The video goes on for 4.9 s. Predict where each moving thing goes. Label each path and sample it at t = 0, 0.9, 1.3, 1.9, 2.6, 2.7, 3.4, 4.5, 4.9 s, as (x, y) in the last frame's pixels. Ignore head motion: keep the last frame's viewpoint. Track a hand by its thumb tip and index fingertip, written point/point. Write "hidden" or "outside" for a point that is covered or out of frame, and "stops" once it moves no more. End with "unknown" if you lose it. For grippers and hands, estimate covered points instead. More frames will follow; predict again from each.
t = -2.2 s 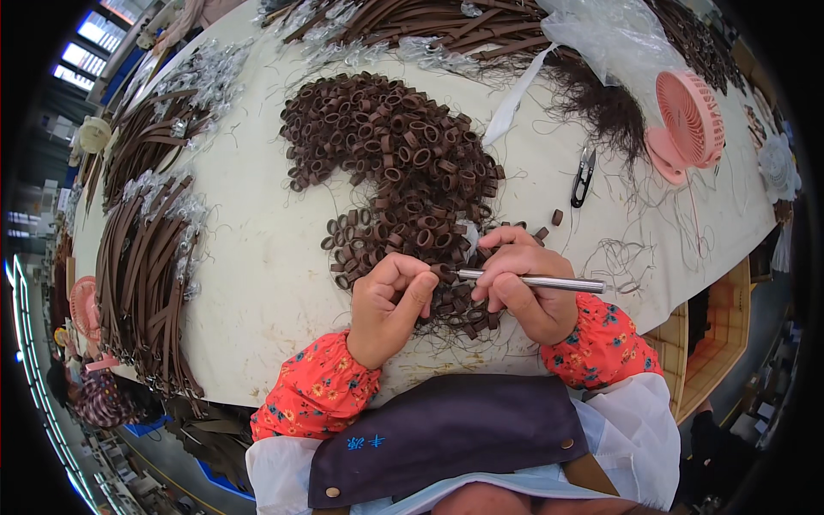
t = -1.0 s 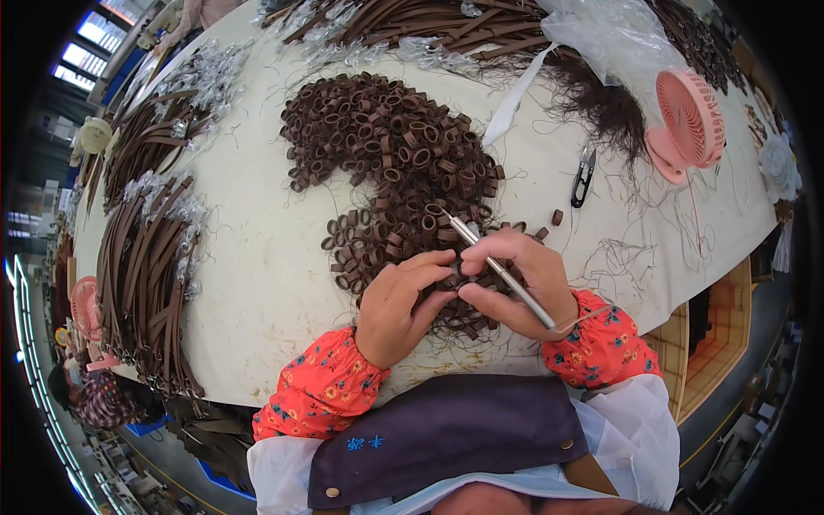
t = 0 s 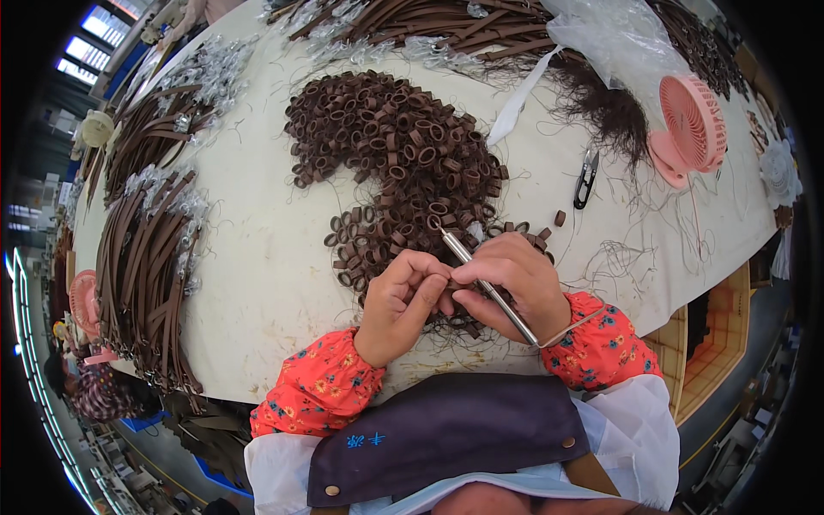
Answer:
silver pen-shaped heating tool: (489, 287) (528, 260) (486, 283) (525, 259) (497, 280) (488, 285) (496, 265) (525, 278) (546, 262)
small brown leather loop: (452, 283) (448, 286) (449, 283) (442, 286) (444, 286) (446, 287) (452, 274) (442, 269) hidden
left hand: (438, 278)/(443, 272) (431, 278)/(433, 272) (433, 274)/(437, 269) (426, 270)/(429, 267) (429, 273)/(430, 267) (430, 274)/(431, 268) (443, 282)/(445, 274) (432, 271)/(435, 274) (416, 263)/(420, 248)
right hand: (469, 289)/(466, 270) (512, 261)/(487, 271) (462, 298)/(462, 267) (511, 261)/(485, 268) (472, 294)/(471, 267) (465, 297)/(465, 268) (470, 281)/(467, 242) (499, 279)/(484, 281) (525, 260)/(504, 262)

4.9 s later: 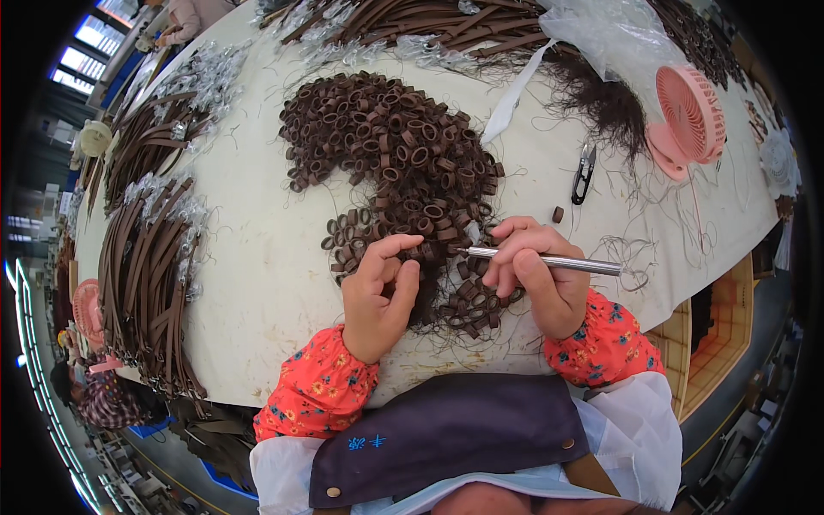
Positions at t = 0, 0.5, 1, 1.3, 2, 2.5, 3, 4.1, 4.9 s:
silver pen-shaped heating tool: (542, 260) (539, 261) (539, 259) (493, 278) (494, 285) (485, 279) (524, 257) (525, 255) (506, 267)
small brown leather loop: hidden hidden hidden (441, 278) (459, 285) (446, 282) (445, 287) stops
left hand: (413, 264)/(417, 249) (407, 283)/(402, 268) (405, 278)/(405, 267) (427, 284)/(431, 277) (439, 291)/(444, 282) (427, 278)/(431, 273) (427, 278)/(431, 273) (422, 277)/(421, 271) (425, 279)/(424, 271)
right hand: (521, 260)/(500, 261) (520, 260)/(497, 258) (520, 258)/(496, 254) (471, 287)/(467, 266) (471, 292)/(469, 273) (466, 289)/(462, 265) (510, 258)/(487, 273) (508, 259)/(484, 258) (474, 286)/(471, 263)

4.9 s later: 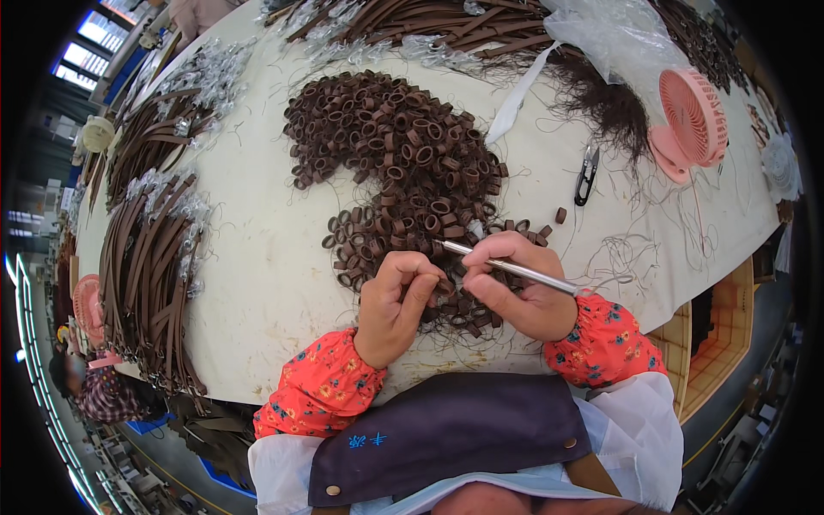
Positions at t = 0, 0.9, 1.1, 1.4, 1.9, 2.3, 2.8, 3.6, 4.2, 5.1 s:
silver pen-shaped heating tool: (509, 267) (498, 268) (495, 264) (496, 262) (534, 260) (531, 270) (532, 272) (545, 262) (492, 271) (499, 274)
small brown leather loop: (444, 286) (452, 276) (452, 276) (445, 271) (439, 268) (440, 267) (441, 265) hidden hidden hidden
left hand: (427, 278)/(427, 269) (447, 289)/(445, 275) (445, 287)/(441, 279) (438, 278)/(436, 271) (432, 272)/(432, 270) (433, 272)/(435, 271) (430, 272)/(431, 268) (436, 286)/(443, 277) (433, 283)/(434, 278) (448, 298)/(446, 280)
right hand: (476, 285)/(474, 262) (466, 288)/(470, 252) (467, 288)/(467, 250) (476, 272)/(469, 241) (518, 260)/(497, 267) (510, 273)/(491, 276) (510, 274)/(494, 276) (525, 259)/(506, 261) (468, 286)/(467, 254) (470, 289)/(475, 262)

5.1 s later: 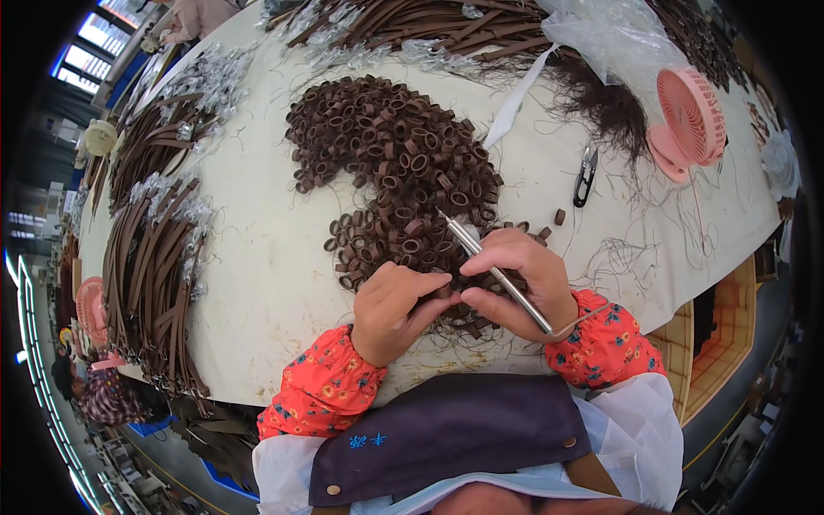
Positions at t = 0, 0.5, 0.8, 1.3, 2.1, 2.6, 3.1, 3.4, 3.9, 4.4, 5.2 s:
silver pen-shaped heating tool: (498, 276) (493, 279) (493, 286) (498, 272) (523, 264) (488, 287) (494, 288) (489, 289) (520, 267) (523, 272) (498, 266)
left hand: (449, 300)/(446, 281) (449, 295)/(448, 270) (443, 285)/(447, 275) (433, 277)/(437, 272) (430, 274)/(437, 272) (433, 275)/(438, 269) (441, 283)/(446, 273) (431, 274)/(436, 270) (428, 273)/(433, 269) (427, 271)/(430, 268) (447, 284)/(445, 275)
right hand: (471, 290)/(475, 264) (464, 290)/(468, 267) (466, 287)/(470, 274) (475, 279)/(472, 256) (500, 273)/(480, 276) (465, 291)/(464, 271) (477, 284)/(472, 268) (469, 284)/(464, 268) (494, 273)/(477, 278) (490, 283)/(480, 276) (467, 279)/(466, 245)

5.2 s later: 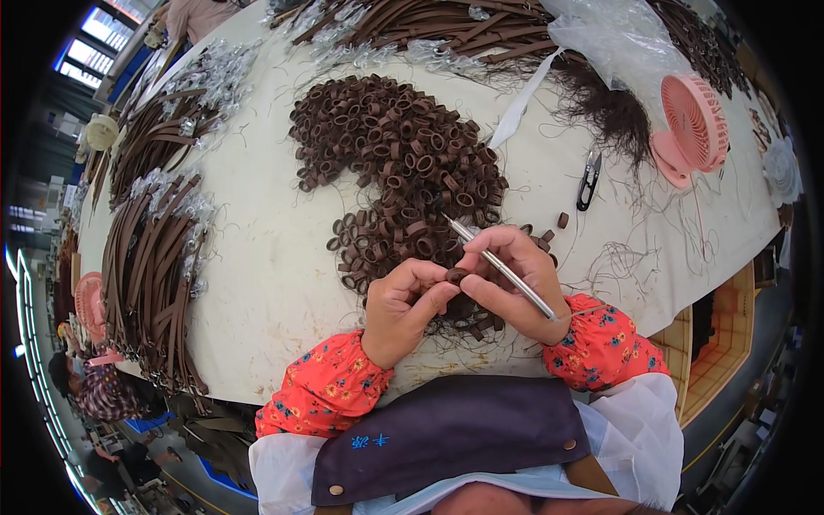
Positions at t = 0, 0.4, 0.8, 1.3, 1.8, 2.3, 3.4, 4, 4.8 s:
silver pen-shaped heating tool: (502, 268) (542, 262) (535, 268) (528, 279) (480, 275) (488, 270) (491, 285) (488, 288) (529, 261)
small brown leather loop: (456, 274) (446, 268) (446, 268) (448, 270) (434, 259) (442, 268) hidden hidden hidden
left hand: (450, 285)/(448, 276) (437, 274)/(437, 271) (436, 272)/(438, 271) (438, 273)/(440, 272) (419, 263)/(427, 260) (430, 274)/(431, 269) (455, 294)/(451, 274) (445, 285)/(449, 280) (435, 280)/(438, 274)
right hand: (471, 281)/(470, 246) (519, 262)/(497, 263) (510, 268)/(490, 272) (498, 281)/(484, 281) (461, 289)/(459, 264) (474, 279)/(471, 256) (478, 286)/(471, 273) (476, 292)/(467, 279) (511, 267)/(487, 275)

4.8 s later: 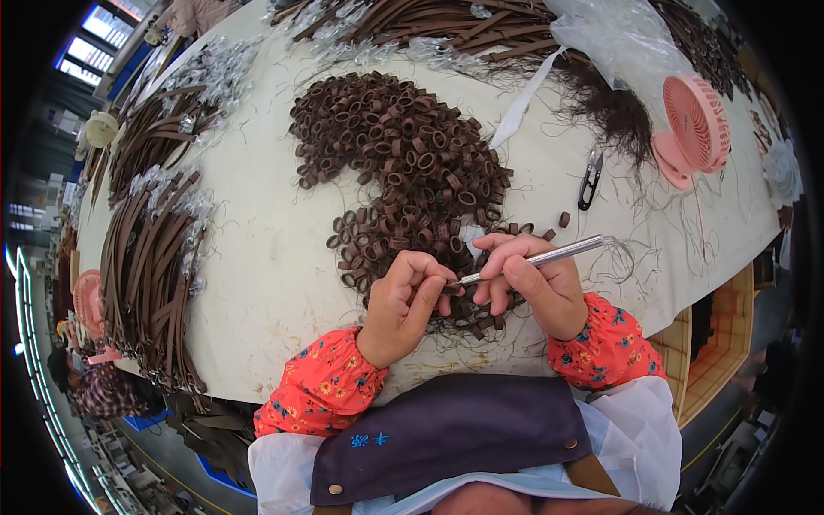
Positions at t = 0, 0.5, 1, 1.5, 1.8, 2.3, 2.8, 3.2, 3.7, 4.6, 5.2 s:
silver pen-shaped heating tool: (532, 260) (530, 261) (498, 285) (490, 293) (533, 264) (528, 268) (491, 287) (506, 265) (542, 257) (531, 271) (558, 254)
small brown leather loop: (453, 288) (454, 288) (463, 281) (455, 286) (451, 285) (451, 287) (455, 284) (461, 271) (447, 267) (448, 268) hidden
left hand: (436, 278)/(439, 272) (438, 279)/(439, 273) (445, 279)/(450, 265) (440, 275)/(445, 272) (435, 271)/(438, 270) (436, 273)/(438, 269) (437, 272)/(442, 267) (453, 290)/(454, 268) (437, 273)/(440, 269) (438, 273)/(440, 271) (420, 263)/(422, 253)
right hand: (513, 265)/(489, 273) (511, 265)/(487, 274) (475, 287)/(475, 267) (472, 292)/(466, 275) (505, 270)/(487, 266) (503, 274)/(487, 280) (468, 292)/(468, 270) (475, 279)/(474, 245) (517, 259)/(497, 250) (504, 273)/(487, 272) (538, 252)/(514, 252)

